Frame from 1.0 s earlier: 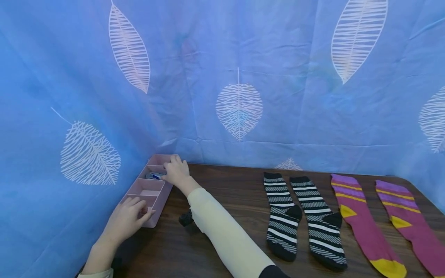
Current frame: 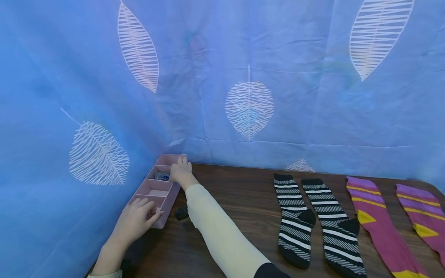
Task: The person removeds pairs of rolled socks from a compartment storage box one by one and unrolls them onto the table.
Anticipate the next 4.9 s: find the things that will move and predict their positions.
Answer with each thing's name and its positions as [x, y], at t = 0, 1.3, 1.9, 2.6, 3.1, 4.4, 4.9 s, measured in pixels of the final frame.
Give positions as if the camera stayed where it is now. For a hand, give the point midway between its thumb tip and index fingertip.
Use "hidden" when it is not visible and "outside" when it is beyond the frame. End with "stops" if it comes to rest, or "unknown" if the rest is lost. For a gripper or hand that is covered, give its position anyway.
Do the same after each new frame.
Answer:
gray sock with blue logo: [162, 176] [161, 170] [176, 174] [197, 190] [213, 206] [229, 214] [230, 218]
gray sock with blue logo: [162, 176] [161, 170] [176, 174] [197, 190] [213, 206] [229, 214] [230, 218]
left hand: [163, 215] [164, 216] [163, 215] [162, 215] [162, 216] [163, 213] [191, 205]
right hand: [176, 178] [175, 171] [189, 175] [211, 190] [226, 207] [240, 212] [240, 211]

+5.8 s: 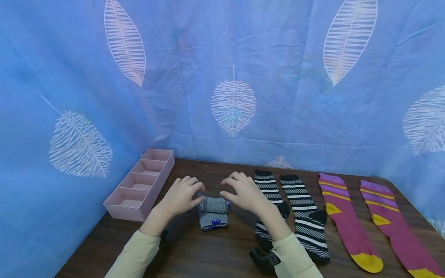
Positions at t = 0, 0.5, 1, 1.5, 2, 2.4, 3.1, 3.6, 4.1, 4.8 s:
gray sock with blue logo: [213, 212] [212, 212] [214, 211] [215, 213] [216, 213] [217, 210] [216, 207] [217, 205] [217, 205] [220, 204]
left hand: [209, 196] [211, 199] [215, 205] [218, 206] [225, 197] [225, 192] [226, 184] [229, 185] [230, 182] [225, 184]
right hand: [226, 190] [221, 213] [218, 236] [219, 241] [221, 245] [221, 245] [221, 244] [221, 244] [221, 244] [228, 240]

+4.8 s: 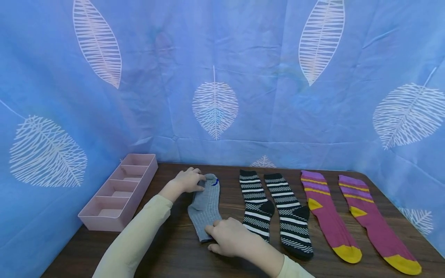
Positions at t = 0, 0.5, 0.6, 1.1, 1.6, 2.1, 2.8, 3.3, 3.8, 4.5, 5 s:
gray sock with blue logo: [205, 207] [203, 210] [202, 211] [204, 213] [206, 210] [216, 210] [221, 207] [222, 205] stops
gray sock with blue logo: [204, 209] [201, 214] [200, 216] [203, 223] [208, 217] [220, 215] [224, 212] stops
left hand: [210, 186] [189, 200] [185, 206] [180, 235] [196, 248] [216, 253] [227, 245] [214, 229] [212, 239] stops
right hand: [213, 243] [224, 229] [226, 226] [229, 213] [224, 197] [224, 192] [226, 189] [236, 176] [235, 179] stops

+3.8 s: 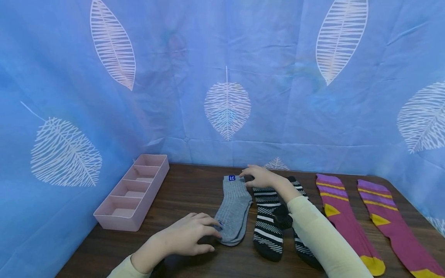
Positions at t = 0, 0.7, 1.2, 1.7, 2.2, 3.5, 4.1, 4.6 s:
gray sock with blue logo: [234, 208] [233, 208] [233, 206] [231, 200] [222, 196] [201, 204] stops
left hand: [223, 243] [223, 244] [224, 242] [224, 240] [210, 238] [191, 244] [189, 248] [191, 242]
right hand: [247, 182] [244, 185] [244, 184] [240, 180] [234, 176] [213, 183] unknown

